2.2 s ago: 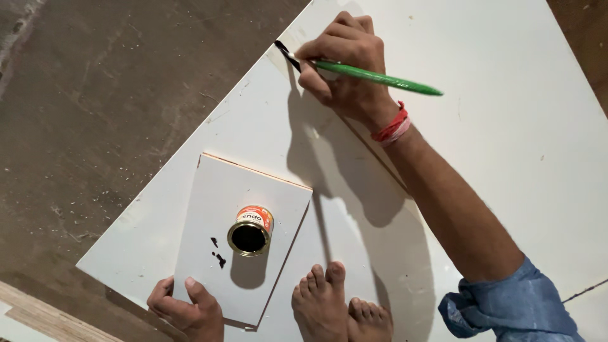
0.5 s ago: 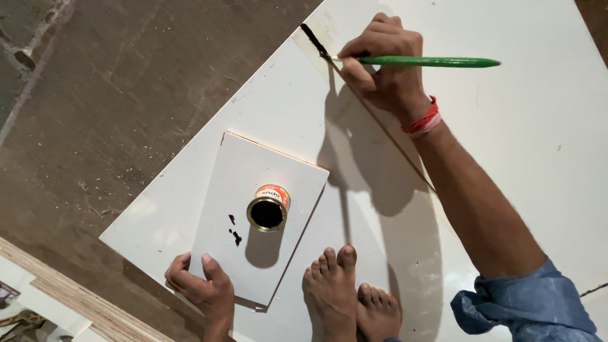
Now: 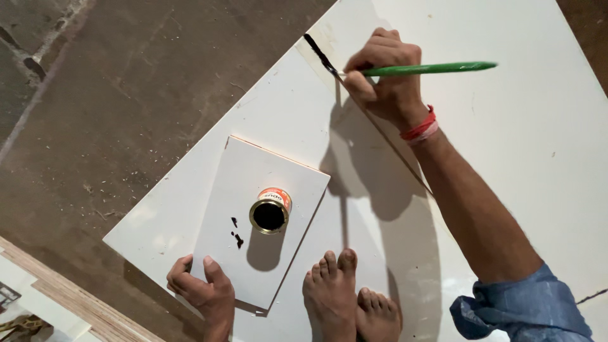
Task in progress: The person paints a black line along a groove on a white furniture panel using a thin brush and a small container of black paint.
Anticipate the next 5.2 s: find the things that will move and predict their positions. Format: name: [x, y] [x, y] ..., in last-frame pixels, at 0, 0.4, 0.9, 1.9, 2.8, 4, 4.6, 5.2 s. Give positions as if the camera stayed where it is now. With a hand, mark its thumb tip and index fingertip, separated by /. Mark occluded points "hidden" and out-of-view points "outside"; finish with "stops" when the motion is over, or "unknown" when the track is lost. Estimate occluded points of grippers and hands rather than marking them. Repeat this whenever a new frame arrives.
thin green paintbrush: [414, 69] [378, 127] [368, 134] [370, 136] [409, 101] [412, 155] [336, 263] [334, 270]
left hand: [210, 260]/[191, 261] [211, 260]/[191, 261] [212, 261]/[194, 260] [211, 259]/[195, 261] [210, 259]/[193, 260] [211, 257]/[193, 259] [228, 242]/[211, 229] [246, 168]/[238, 155]
right hand: [357, 71]/[356, 72] [344, 92]/[345, 87] [339, 93]/[338, 89] [341, 93]/[340, 89] [360, 86]/[353, 75] [349, 125]/[343, 122] [288, 231]/[281, 231] [289, 234]/[280, 232]

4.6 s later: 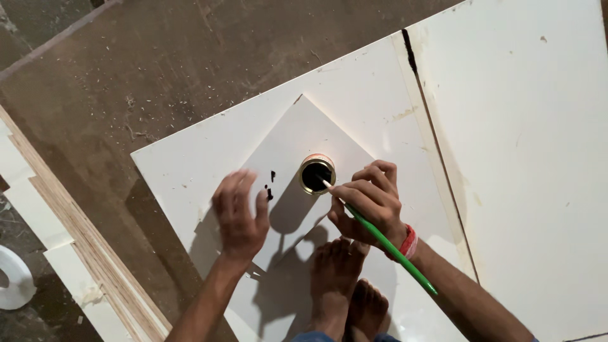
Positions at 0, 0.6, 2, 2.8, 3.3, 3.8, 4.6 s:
thin green paintbrush: [377, 235] [375, 239] [506, 132] [483, 119] [483, 121] [484, 147] [467, 127]
left hand: [265, 192]/[254, 175] [313, 127]/[312, 113] [408, 229]/[416, 179] [395, 230]/[414, 184] [393, 233]/[411, 184] [390, 227]/[414, 177] [392, 228]/[418, 175]
right hand: [336, 195]/[334, 191] [337, 197]/[334, 191] [457, 109]/[452, 100] [444, 93]/[442, 84] [444, 99]/[441, 90] [446, 119]/[445, 113] [443, 92]/[441, 81]

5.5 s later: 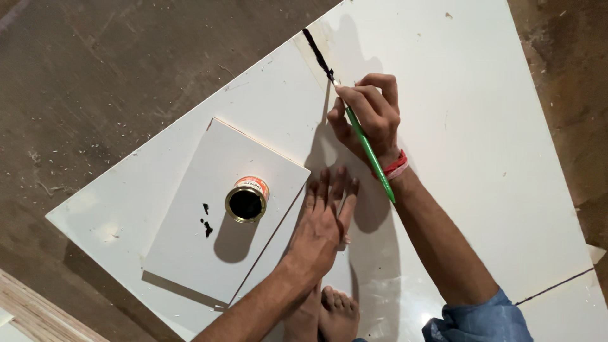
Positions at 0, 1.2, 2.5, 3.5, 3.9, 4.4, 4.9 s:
thin green paintbrush: [363, 140] [393, 120] [412, 139] [353, 151] [365, 159] [373, 160] [377, 170]
left hand: [344, 236]/[353, 180] [343, 234]/[353, 179] [344, 237]/[352, 181] [340, 228]/[352, 176] [342, 234]/[353, 180] [339, 232]/[351, 180] [329, 229]/[347, 183]
right hand: [338, 98]/[340, 90] [354, 94]/[351, 83] [369, 117]/[364, 109] [335, 109]/[341, 107] [340, 114]/[347, 115] [354, 118]/[354, 119] [360, 128]/[358, 123]

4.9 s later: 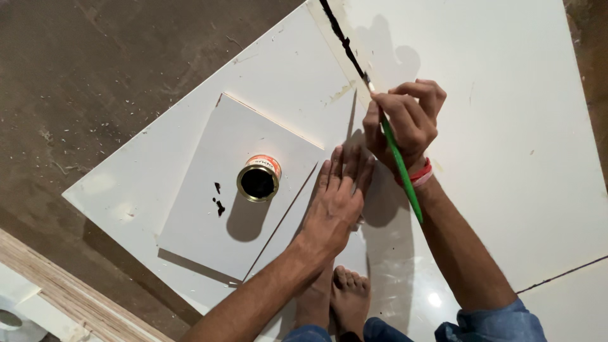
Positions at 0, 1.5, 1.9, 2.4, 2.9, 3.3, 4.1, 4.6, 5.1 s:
thin green paintbrush: [394, 148] [437, 85] [434, 68] [441, 75] [434, 92] [422, 128] [403, 93] stops
left hand: [342, 210]/[361, 163] [358, 218]/[367, 161] stops
right hand: [377, 102]/[375, 98] [389, 53]/[383, 49] [380, 54]/[372, 49] [385, 64]/[376, 54] [383, 75]/[377, 65] [381, 95]/[381, 88] [371, 65]/[371, 55] [377, 56]/[382, 47] [372, 57]/[383, 51]

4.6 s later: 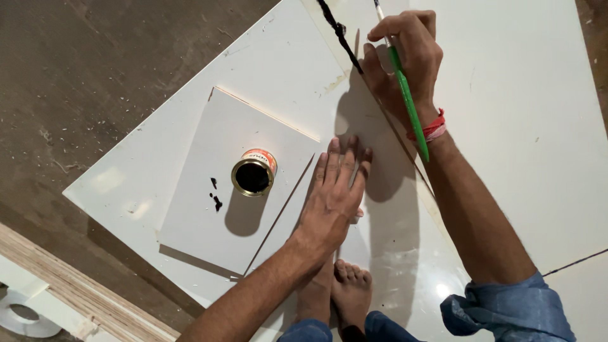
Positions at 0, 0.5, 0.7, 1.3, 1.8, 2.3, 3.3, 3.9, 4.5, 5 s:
thin green paintbrush: [401, 76] [397, 77] [407, 77] [407, 75] [440, 164] [327, 229] [343, 209] [363, 188] [439, 147] [445, 118]
left hand: [358, 213]/[365, 155] [358, 213]/[364, 154] [358, 212]/[365, 157] [360, 211]/[364, 157] [352, 204]/[361, 156] [354, 241]/[352, 229] [351, 243]/[358, 219] [356, 241]/[355, 226] [358, 240]/[361, 206] [357, 241]/[358, 205]
right hand: [373, 42]/[377, 33] [367, 43]/[377, 36] [383, 41]/[389, 32] [384, 37]/[395, 30] [406, 114]/[409, 97] [281, 203]/[275, 200] [293, 193]/[284, 186] [310, 182]/[302, 180] [392, 133]/[383, 125] [398, 92]/[394, 85]

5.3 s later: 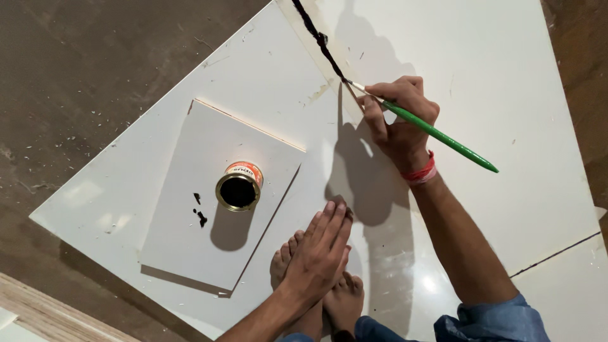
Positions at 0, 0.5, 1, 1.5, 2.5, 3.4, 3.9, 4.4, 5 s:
thin green paintbrush: [420, 124] [419, 123] [417, 104] [419, 107] [428, 113] [385, 157] stops
right hand: [375, 95]/[372, 90] [370, 96]/[369, 92] [365, 81]/[363, 78] [368, 88]/[366, 85] [376, 98]/[374, 95] [369, 113]/[366, 108] [363, 113]/[359, 107] stops

